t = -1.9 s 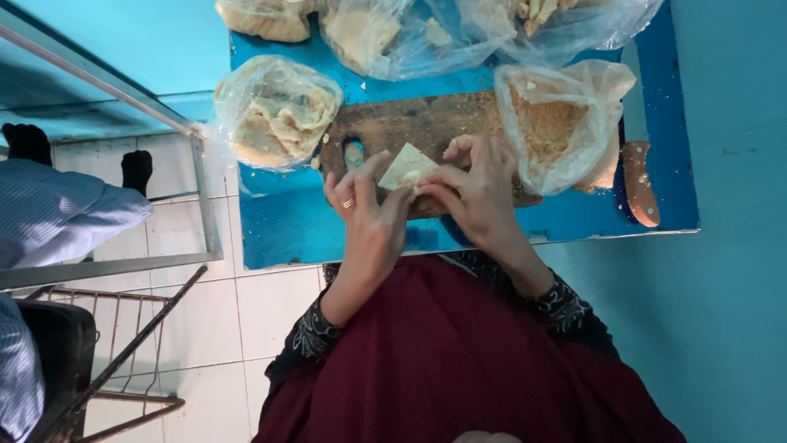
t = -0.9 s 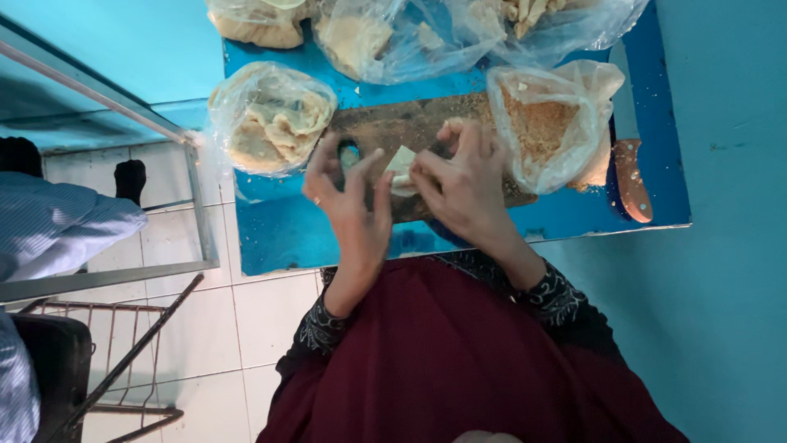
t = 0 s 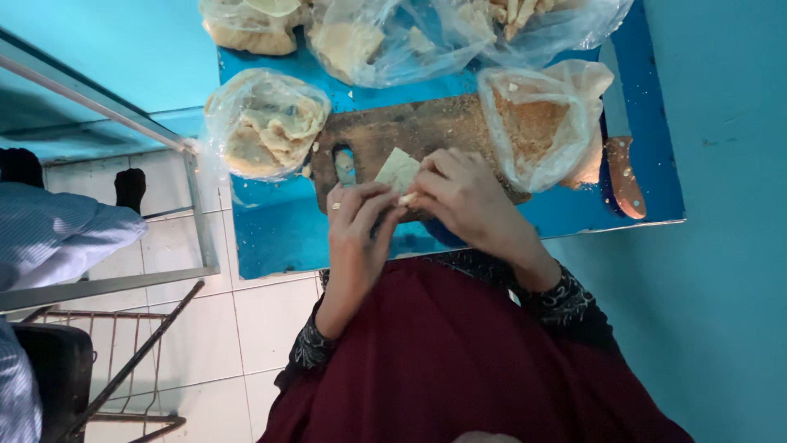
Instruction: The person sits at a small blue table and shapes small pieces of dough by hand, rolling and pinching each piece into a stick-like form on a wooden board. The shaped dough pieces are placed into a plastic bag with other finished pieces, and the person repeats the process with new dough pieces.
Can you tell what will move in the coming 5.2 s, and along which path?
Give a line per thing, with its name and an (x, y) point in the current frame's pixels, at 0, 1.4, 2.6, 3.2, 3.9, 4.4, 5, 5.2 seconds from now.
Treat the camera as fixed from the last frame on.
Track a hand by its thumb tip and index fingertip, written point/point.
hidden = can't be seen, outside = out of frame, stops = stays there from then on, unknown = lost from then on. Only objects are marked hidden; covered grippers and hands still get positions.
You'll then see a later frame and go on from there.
thin pale dough wrapper: (406, 199) (415, 208) (492, 140) (393, 212) (467, 200) (446, 114) (454, 127) (392, 186)
thin pale dough wrapper: (398, 170) (398, 170) (420, 180) (351, 156) (320, 165) (303, 181) (345, 168) (339, 166)
left hand: (402, 210)/(395, 195) (404, 217)/(398, 207) (403, 171)/(397, 155) (340, 149)/(334, 151) (309, 171)/(304, 167) (294, 176)/(280, 163) (333, 162)/(342, 146) (330, 163)/(337, 141)
right hand: (412, 207)/(417, 194) (422, 214)/(418, 192) (505, 154)/(507, 131) (411, 247)/(390, 230) (474, 188)/(462, 174) (453, 109)/(451, 91) (451, 138)/(455, 127) (417, 210)/(400, 199)

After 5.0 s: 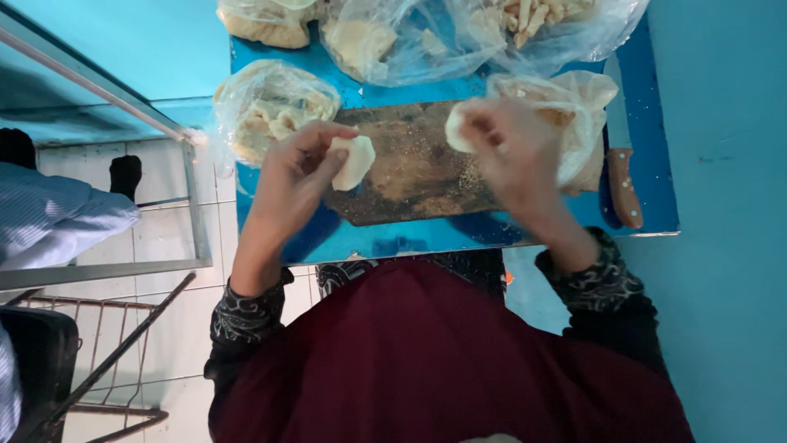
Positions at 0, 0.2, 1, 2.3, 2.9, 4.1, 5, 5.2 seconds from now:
thin pale dough wrapper: (460, 128) (396, 182) stops
thin pale dough wrapper: (352, 161) (346, 160) (409, 171) (384, 153) stops
left hand: (343, 154)/(352, 139) (340, 155)/(347, 133) (403, 175)/(407, 123) (312, 189)/(281, 168) (316, 174)/(287, 150) (318, 182)/(292, 162) (320, 186)/(296, 168) (326, 193)/(298, 168)
right hand: (459, 136)/(463, 126) (421, 205)/(405, 194) (415, 162)/(425, 113) (341, 109)/(280, 97) (267, 63)/(252, 57) (274, 73)/(249, 84) (305, 99)/(302, 107) (333, 95)/(314, 114)

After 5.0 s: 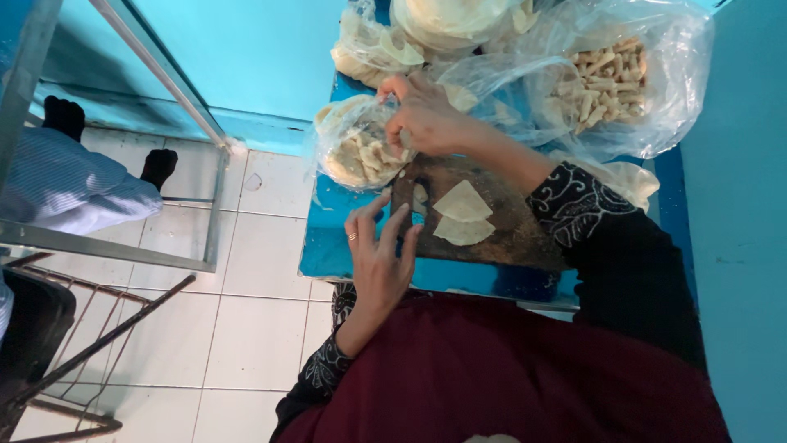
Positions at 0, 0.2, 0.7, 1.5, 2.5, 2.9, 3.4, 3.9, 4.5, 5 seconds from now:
thin pale dough wrapper: (464, 230) (464, 230) (466, 234) (462, 243) (483, 256) (465, 246) (464, 241) (472, 245) stops
left hand: (417, 226)/(404, 206) (422, 233)/(407, 207) (466, 252)/(445, 218) (445, 244)/(448, 230) (468, 270)/(479, 246) (444, 258)/(458, 232) (433, 263)/(447, 233) (442, 255)/(452, 236) (469, 269)/(452, 237) (468, 269)/(450, 235)
right hand: (407, 148)/(405, 154) (444, 152)/(427, 164) (487, 205)/(458, 187) (492, 250)/(470, 234) (501, 256)/(506, 244) (484, 250)/(492, 238) (495, 249)/(501, 218) (499, 254)/(496, 223) (486, 247)/(471, 216) (498, 200)/(467, 179)

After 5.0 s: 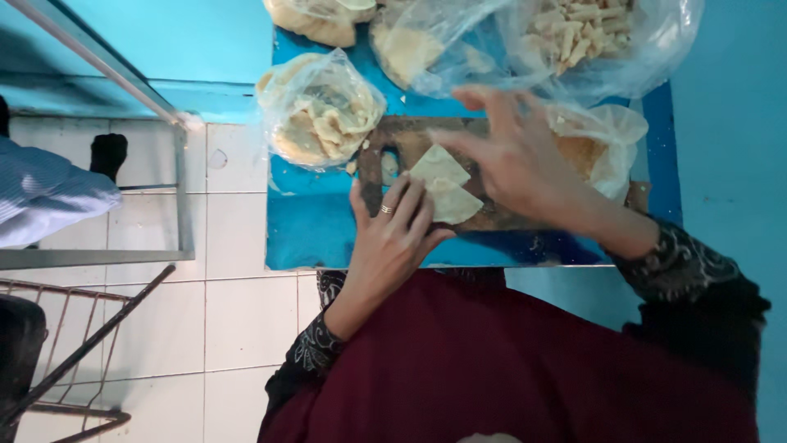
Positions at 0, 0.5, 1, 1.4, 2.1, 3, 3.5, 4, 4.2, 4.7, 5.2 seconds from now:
thin pale dough wrapper: (451, 203) (449, 206) (460, 209) (507, 215) (507, 215) (472, 217) (490, 206) (496, 205) (494, 205) (489, 199) (483, 200)
left hand: (450, 232)/(427, 197) (446, 232)/(423, 195) (447, 239)/(428, 203) (446, 237)/(440, 200) (351, 65)/(326, 70) (444, 234)/(434, 216) (439, 234)/(445, 219) (454, 232)/(469, 207) (464, 224)/(476, 203) (470, 221)/(470, 214) (469, 234)/(468, 217)
right hand: (476, 153)/(439, 132) (380, 90)/(359, 76) (462, 133)/(452, 92) (632, 165)/(628, 130) (606, 192)/(629, 139) (466, 215)/(478, 200) (505, 210)/(514, 192) (501, 216)/(511, 189) (499, 215)/(508, 192) (491, 216)/(496, 204) (483, 234)/(483, 212)

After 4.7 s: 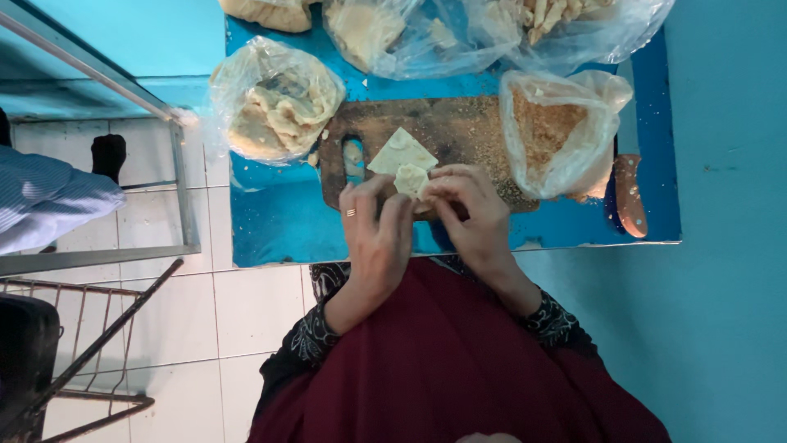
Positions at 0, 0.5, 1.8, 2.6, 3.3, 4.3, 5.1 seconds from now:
thin pale dough wrapper: (412, 182) (407, 184) (403, 198) (405, 196) (396, 196) (401, 206) (438, 153)
left hand: (412, 205)/(407, 198) (412, 219)/(408, 201) (394, 223)/(392, 210) (405, 216)/(399, 205) (384, 199)/(380, 180) (389, 202)/(388, 177) (387, 197)/(373, 167)
right hand: (433, 198)/(434, 186) (423, 218)/(421, 195) (417, 212)/(420, 202) (417, 207)/(419, 196) (407, 181)/(418, 176) (410, 211)/(413, 196) (459, 162)/(448, 142)

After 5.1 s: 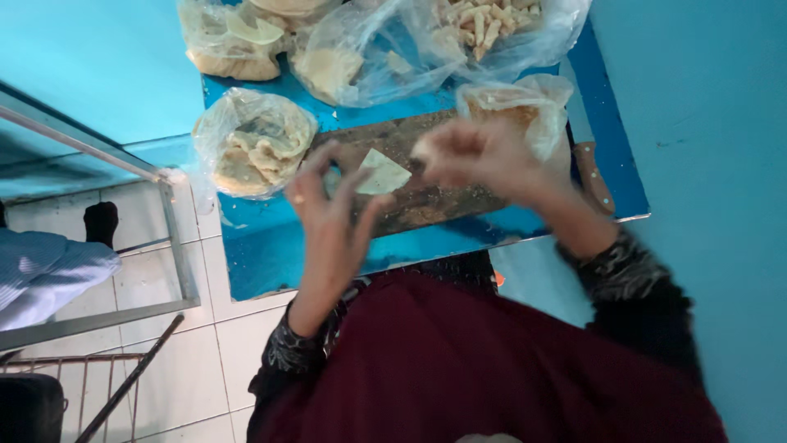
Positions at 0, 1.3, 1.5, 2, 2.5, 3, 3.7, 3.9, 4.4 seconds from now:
thin pale dough wrapper: (382, 172) (382, 172) (382, 172) (382, 172) (394, 168) (396, 165) (389, 162) (389, 164) (395, 199)
left hand: (382, 198)/(365, 173) (381, 181)/(370, 176) (370, 182)/(358, 178) (356, 191)/(346, 188) (370, 184)/(368, 178) (385, 173)/(382, 159) (382, 177)/(376, 169) (379, 188)/(372, 177) (386, 213)/(377, 207)
right hand: (441, 159)/(429, 144) (518, 137)/(526, 114) (484, 134)/(498, 108) (391, 191)/(381, 164) (407, 169)/(407, 143) (411, 165)/(408, 135) (399, 173)/(395, 164) (404, 178)/(399, 167) (401, 211)/(407, 199)

